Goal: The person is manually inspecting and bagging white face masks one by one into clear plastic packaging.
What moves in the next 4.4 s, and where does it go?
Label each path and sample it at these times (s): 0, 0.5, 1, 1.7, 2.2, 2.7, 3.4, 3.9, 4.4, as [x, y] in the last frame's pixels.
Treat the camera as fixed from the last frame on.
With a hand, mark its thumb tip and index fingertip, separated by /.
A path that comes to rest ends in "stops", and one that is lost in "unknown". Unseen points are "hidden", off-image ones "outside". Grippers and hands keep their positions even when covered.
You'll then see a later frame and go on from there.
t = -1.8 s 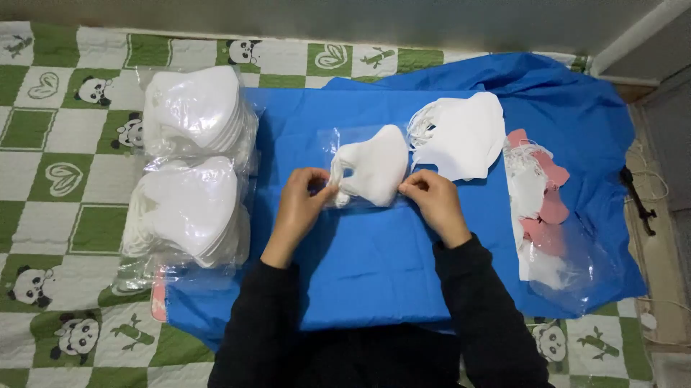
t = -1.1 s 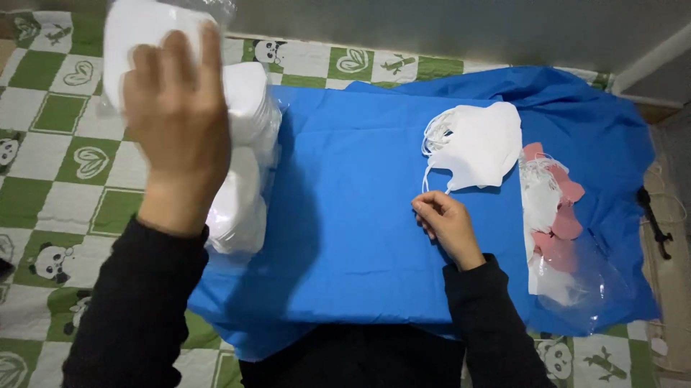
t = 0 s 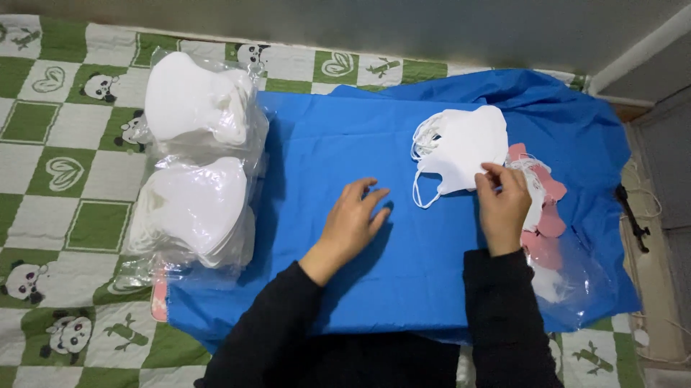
white face mask: [466, 153] [456, 164] [395, 176] [377, 189] [377, 189] [377, 189] hidden hidden hidden
white face mask: hidden hidden [474, 146] [474, 146] [474, 146] [458, 156] [376, 184] stops
left hand: [386, 213]/[387, 191] [371, 192]/[376, 182] [351, 178]/[346, 162] [343, 185]/[333, 161] [345, 185]/[339, 166] [360, 183]/[349, 158] [334, 178]/[334, 169] [330, 185]/[331, 178] [338, 182]/[331, 167]
right hand: [478, 177]/[484, 167] [466, 176]/[483, 157] [415, 187]/[414, 174] [442, 171]/[452, 175] [475, 163]/[505, 147] [480, 166]/[483, 163] [400, 187]/[403, 162] [397, 190]/[393, 176] [486, 163]/[510, 146]

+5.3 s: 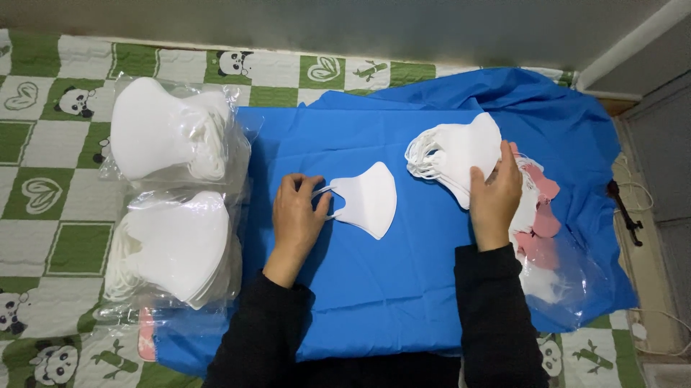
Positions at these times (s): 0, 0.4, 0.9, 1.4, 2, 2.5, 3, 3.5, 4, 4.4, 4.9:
white face mask: [470, 152] [438, 167] [372, 191] [366, 198] stops
left hand: [327, 197]/[320, 181] [358, 198]/[333, 157] [328, 192]/[322, 179] [325, 196]/[325, 182] [330, 197]/[321, 186] [334, 199]/[334, 165] [337, 199]/[343, 184] [340, 199]/[343, 187] [338, 202]/[342, 179] [336, 199]/[338, 174] [337, 196]/[336, 173]
right hand: [478, 170]/[504, 144] [461, 185]/[469, 169] [400, 201]/[402, 173] [394, 204]/[385, 183] [397, 204]/[389, 182] [392, 206]/[394, 183] [371, 239]/[382, 193] [377, 231]/[385, 194] [476, 172]/[496, 155] [467, 171]/[509, 147] [487, 172]/[502, 153]

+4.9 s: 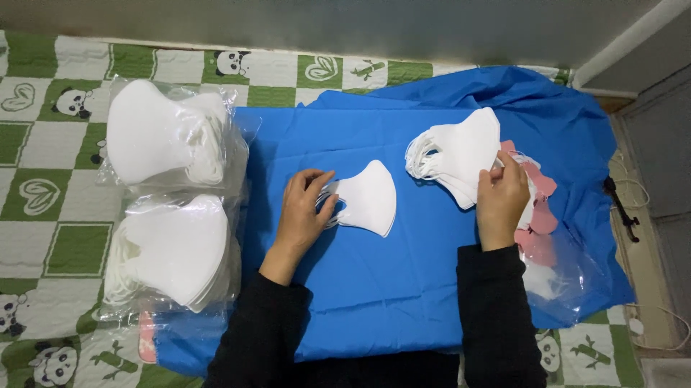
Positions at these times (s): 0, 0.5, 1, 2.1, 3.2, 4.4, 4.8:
white face mask: [469, 147] [466, 150] [459, 142] [367, 193] [367, 197] hidden hidden
white face mask: hidden hidden hidden [470, 157] [470, 157] [377, 189] [368, 197]
left hand: [336, 197]/[334, 174] [337, 199]/[334, 176] [338, 198]/[335, 174] [326, 198]/[327, 184] [332, 200]/[322, 180] [334, 195]/[329, 176] [326, 199]/[327, 186]
right hand: [485, 171]/[500, 152] [468, 170]/[492, 162] [485, 175]/[511, 137] [395, 218]/[389, 187] [472, 171]/[511, 148] [401, 215]/[399, 177] [388, 205]/[380, 188]

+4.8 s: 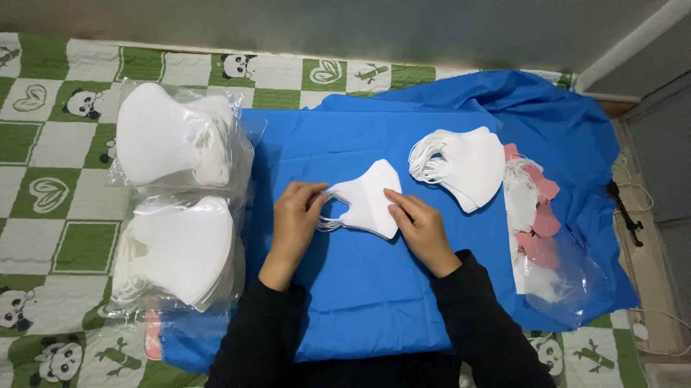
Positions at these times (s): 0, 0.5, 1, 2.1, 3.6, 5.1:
white face mask: [473, 166] [473, 166] [473, 166] [469, 165] [369, 200] [372, 200]
right hand: [390, 206]/[382, 190] [385, 208]/[385, 187] [386, 210]/[387, 189] [497, 170]/[504, 166] [395, 203]/[395, 182] [467, 179]/[511, 158]

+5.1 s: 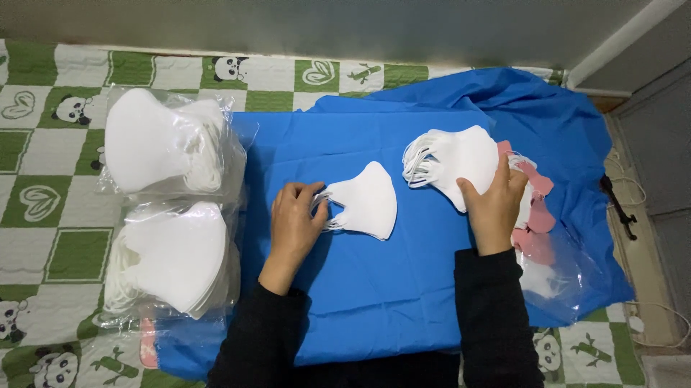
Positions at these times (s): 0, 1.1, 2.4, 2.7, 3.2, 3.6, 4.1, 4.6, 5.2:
white face mask: [466, 163] [431, 176] [362, 201] [366, 202] [366, 202] [366, 202] [366, 202] hidden hidden
white face mask: hidden hidden [466, 168] [466, 168] [466, 168] [462, 168] [440, 180] [377, 200] [360, 201]
left hand: [325, 205]/[322, 187] [360, 216]/[337, 169] [319, 207]/[323, 196] [324, 210]/[320, 191] [327, 207]/[318, 186] [327, 208]/[319, 189] [344, 203]/[327, 173] [331, 205]/[329, 187] [320, 206]/[320, 188]
right hand: [462, 177]/[504, 156] [460, 193]/[458, 188] [389, 213]/[387, 186] [419, 198]/[423, 174] [466, 180]/[507, 158] [470, 178]/[492, 161] [468, 187]/[465, 177] [413, 199]/[417, 176] [391, 199]/[385, 181]

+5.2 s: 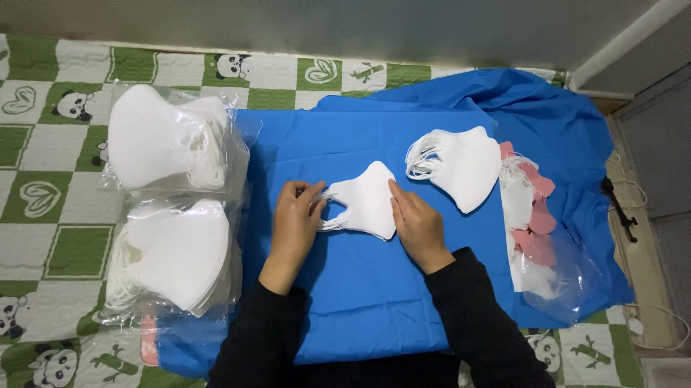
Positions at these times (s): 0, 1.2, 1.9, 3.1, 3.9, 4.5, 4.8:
white face mask: [469, 168] [469, 168] [464, 169] [402, 212] [363, 198] stops
left hand: [323, 204]/[323, 186] [337, 203]/[319, 181] [339, 204]/[319, 182] [371, 230]/[350, 175] [325, 199]/[325, 187] stops
right hand: [394, 198]/[389, 179] [468, 177]/[505, 159] [467, 178]/[501, 160] [433, 197]/[429, 191] [382, 196]/[383, 177] [385, 197]/[382, 183] [397, 191]/[392, 177]

